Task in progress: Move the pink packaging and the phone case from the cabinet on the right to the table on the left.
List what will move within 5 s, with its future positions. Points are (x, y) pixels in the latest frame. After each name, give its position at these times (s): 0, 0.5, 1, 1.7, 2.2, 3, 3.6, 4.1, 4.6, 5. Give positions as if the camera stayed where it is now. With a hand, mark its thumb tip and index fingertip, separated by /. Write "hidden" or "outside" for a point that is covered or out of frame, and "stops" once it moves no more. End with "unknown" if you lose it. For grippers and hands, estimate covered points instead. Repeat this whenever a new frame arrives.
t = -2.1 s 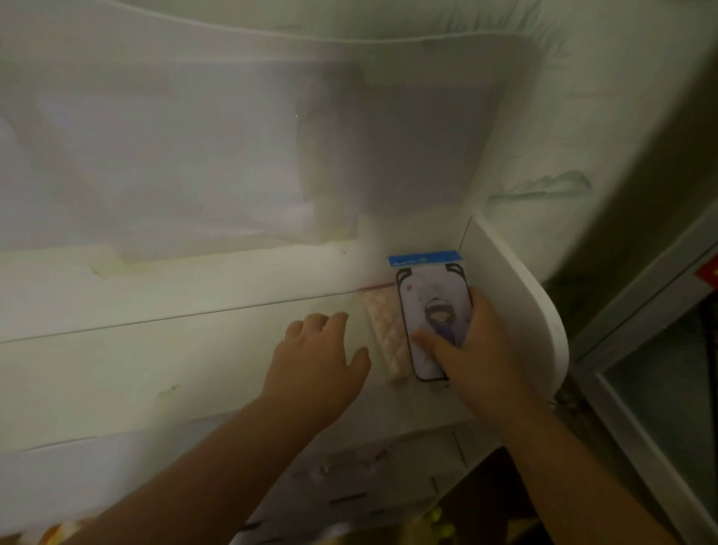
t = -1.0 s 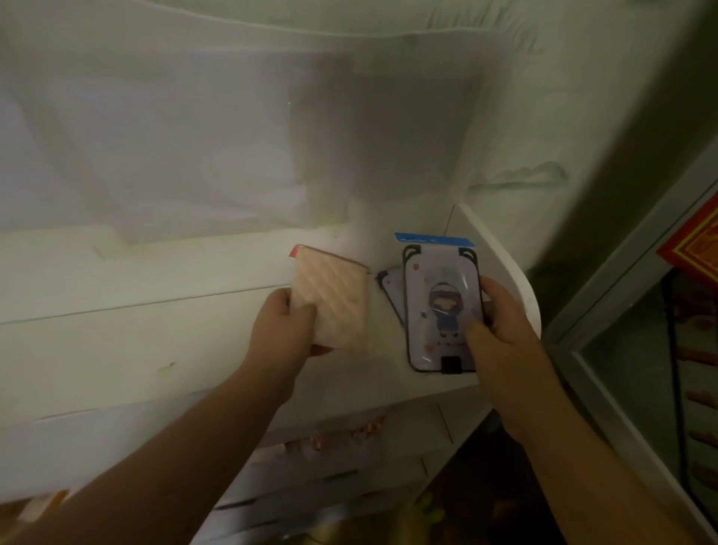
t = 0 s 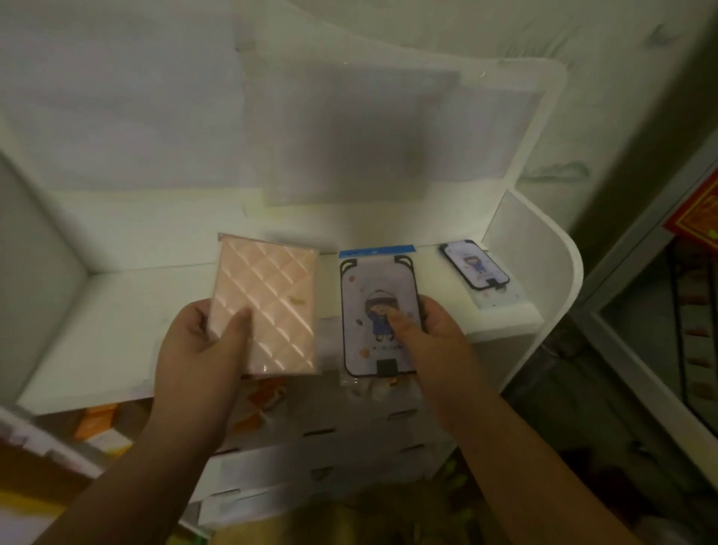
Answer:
purple cartoon phone case: (380, 314) outside hidden hidden outside outside outside outside outside outside
pink quilted package: (266, 306) outside hidden hidden outside outside outside stops
left hand: (241, 307)/(237, 306) outside outside unknown
right hand: (388, 308)/(383, 300) (187, 379)/(198, 359) outside outside outside outside outside outside outside outside

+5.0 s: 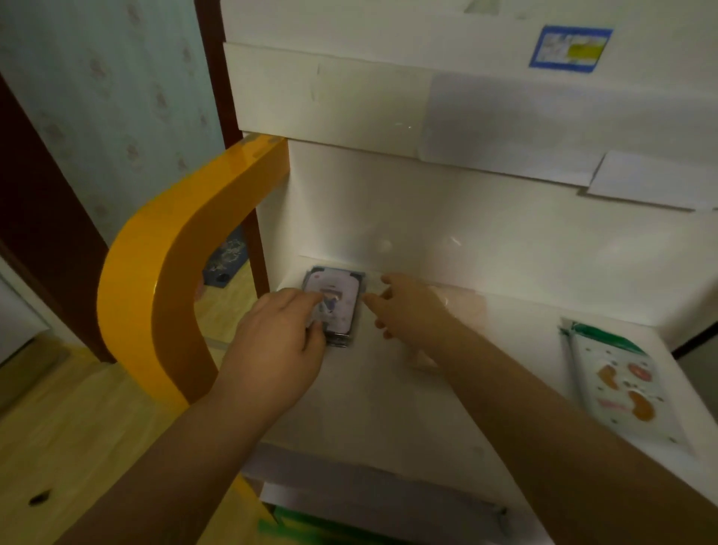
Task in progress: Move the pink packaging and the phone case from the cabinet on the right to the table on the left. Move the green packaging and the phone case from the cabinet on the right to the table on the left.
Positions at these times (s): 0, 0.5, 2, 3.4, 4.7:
left hand: (314, 325)/(320, 300) (419, 317)/(409, 291) unknown
right hand: (363, 292)/(378, 284) (490, 317)/(497, 277) unknown

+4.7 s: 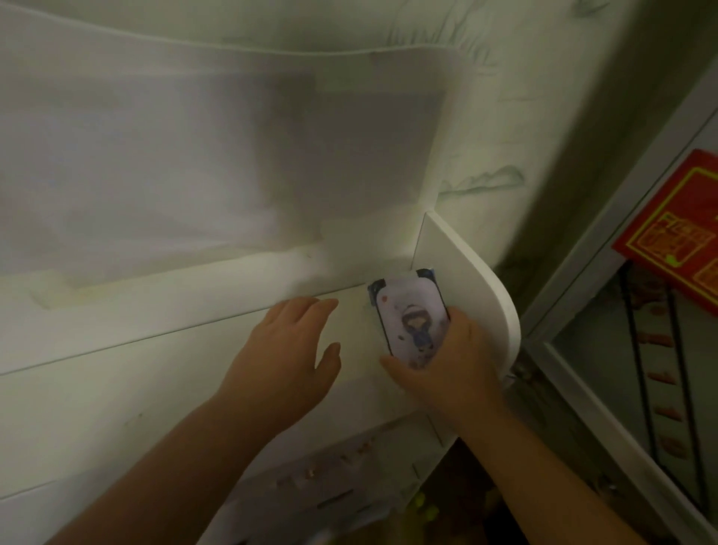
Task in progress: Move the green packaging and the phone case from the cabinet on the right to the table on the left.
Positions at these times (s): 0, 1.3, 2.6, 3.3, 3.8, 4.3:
purple cartoon phone case: (413, 319) (499, 358) (217, 433) hidden hidden hidden
green footprint package: hidden (417, 327) outside hidden hidden hidden
left hand: (338, 343)/(334, 296) (426, 341)/(399, 278) outside unknown
right hand: (380, 360)/(430, 314) (516, 361)/(511, 346) (249, 432)/(250, 402) unknown

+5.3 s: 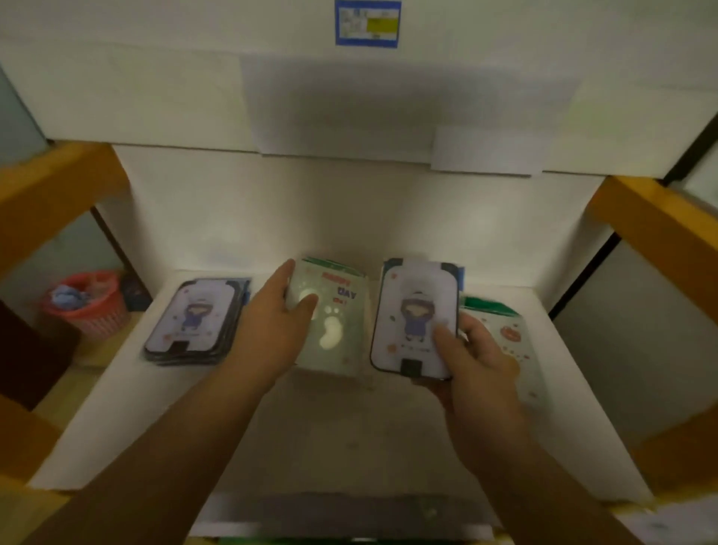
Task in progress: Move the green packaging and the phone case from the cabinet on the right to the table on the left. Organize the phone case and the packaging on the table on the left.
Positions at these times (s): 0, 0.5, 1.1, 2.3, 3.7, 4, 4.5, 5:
purple cartoon phone case: (416, 318) (405, 306) (304, 308) (208, 312) stops
green footprint package: (329, 316) (331, 315) hidden (320, 313) (492, 349) (497, 353) stops
left hand: (309, 290)/(294, 256) (316, 301)/(306, 282) (226, 306)/(242, 289) (220, 309)/(234, 298) (471, 348)/(458, 314) (488, 370)/(467, 339) (445, 371)/(434, 336) (235, 349)/(232, 320)
right hand: (438, 324)/(432, 307) (419, 314)/(418, 298) (315, 309)/(313, 302) (247, 330)/(253, 339) (569, 393)/(567, 351) (604, 422)/(595, 375) (512, 403)/(511, 354) (282, 372)/(294, 337)

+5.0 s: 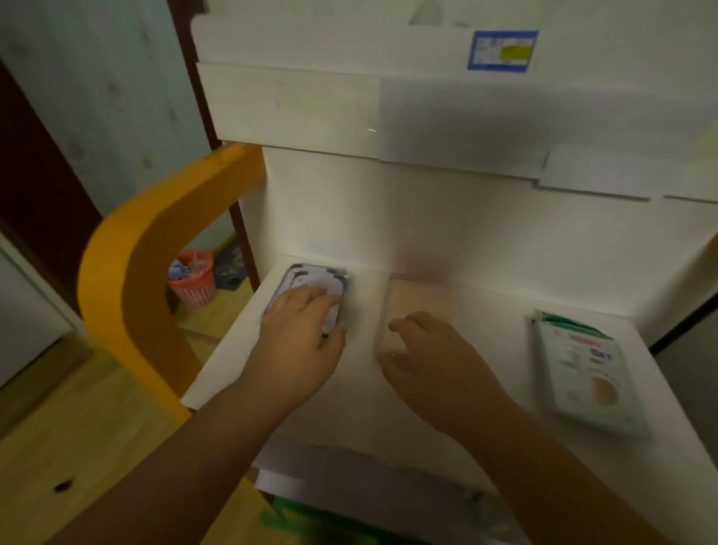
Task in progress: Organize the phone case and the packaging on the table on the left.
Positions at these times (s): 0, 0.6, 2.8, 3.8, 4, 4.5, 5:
pink quilted package: (418, 305) (418, 305) (418, 305) (418, 305) (418, 305) (399, 309) (415, 326)
purple cartoon phone case: (311, 288) (303, 289) (303, 303) (308, 287) stops
stack of pink packages: (418, 308) (418, 308) (418, 308) (418, 308) (418, 308) (398, 314) (415, 330)
left hand: (340, 324)/(335, 300) (295, 297)/(290, 288) (310, 311)/(296, 291) (299, 283)/(282, 296) (296, 281)/(280, 288) (377, 298)/(379, 279) (402, 316)/(374, 304)
right hand: (379, 349)/(387, 322) (311, 304)/(316, 319) (303, 313)/(313, 282) (302, 285)/(322, 295) (302, 278)/(333, 284) (399, 300)/(424, 280) (424, 346)/(443, 330)

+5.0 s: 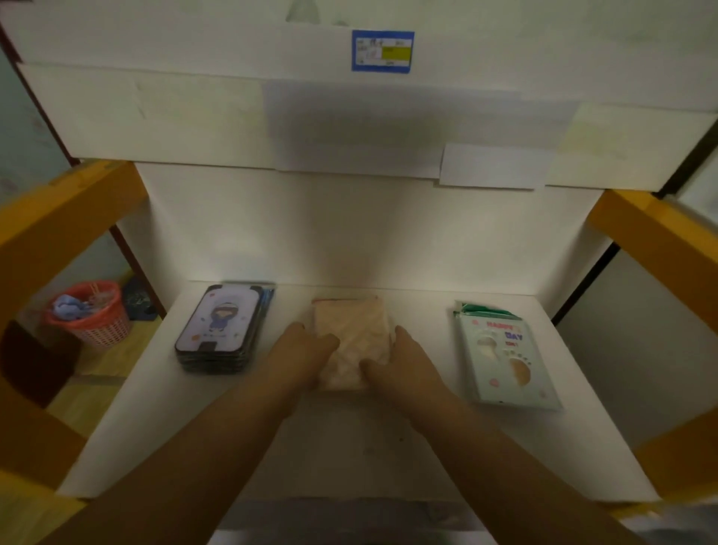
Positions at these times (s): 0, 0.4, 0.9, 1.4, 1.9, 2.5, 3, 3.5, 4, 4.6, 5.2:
pink quilted package: (351, 340) (367, 350) (386, 349) (387, 349) (391, 350) (383, 335) (360, 329) (355, 331) (342, 333) stops
green footprint package: (505, 356) (505, 356) (505, 356) (505, 356) (505, 356) (505, 356) (505, 356) (505, 356) (505, 356) (505, 352) (526, 366)
stack of pink packages: (351, 345) (367, 350) (385, 333) (387, 334) (391, 335) (384, 326) (360, 334) (355, 335) (342, 338) stops
stack of green footprint packages: (504, 360) (504, 360) (504, 360) (504, 360) (504, 360) (504, 360) (504, 360) (504, 360) (504, 360) (503, 356) (524, 361)
left hand: (334, 335)/(305, 325) (357, 342)/(344, 333) (364, 361)/(346, 318) (379, 366)/(351, 313) (372, 369)/(353, 317) (364, 360)/(355, 331) (350, 331)/(333, 342) (346, 337)/(317, 344) (434, 358)/(418, 322) (509, 371)/(498, 361) (531, 378)/(514, 350)
right hand: (361, 364)/(378, 341) (378, 362)/(419, 320) (397, 361)/(412, 327) (395, 367)/(416, 328) (397, 373)/(416, 338) (393, 364)/(398, 340) (371, 336)/(377, 348) (366, 336)/(385, 342) (443, 345)/(458, 312) (535, 376)/(536, 356) (571, 363)/(557, 343)

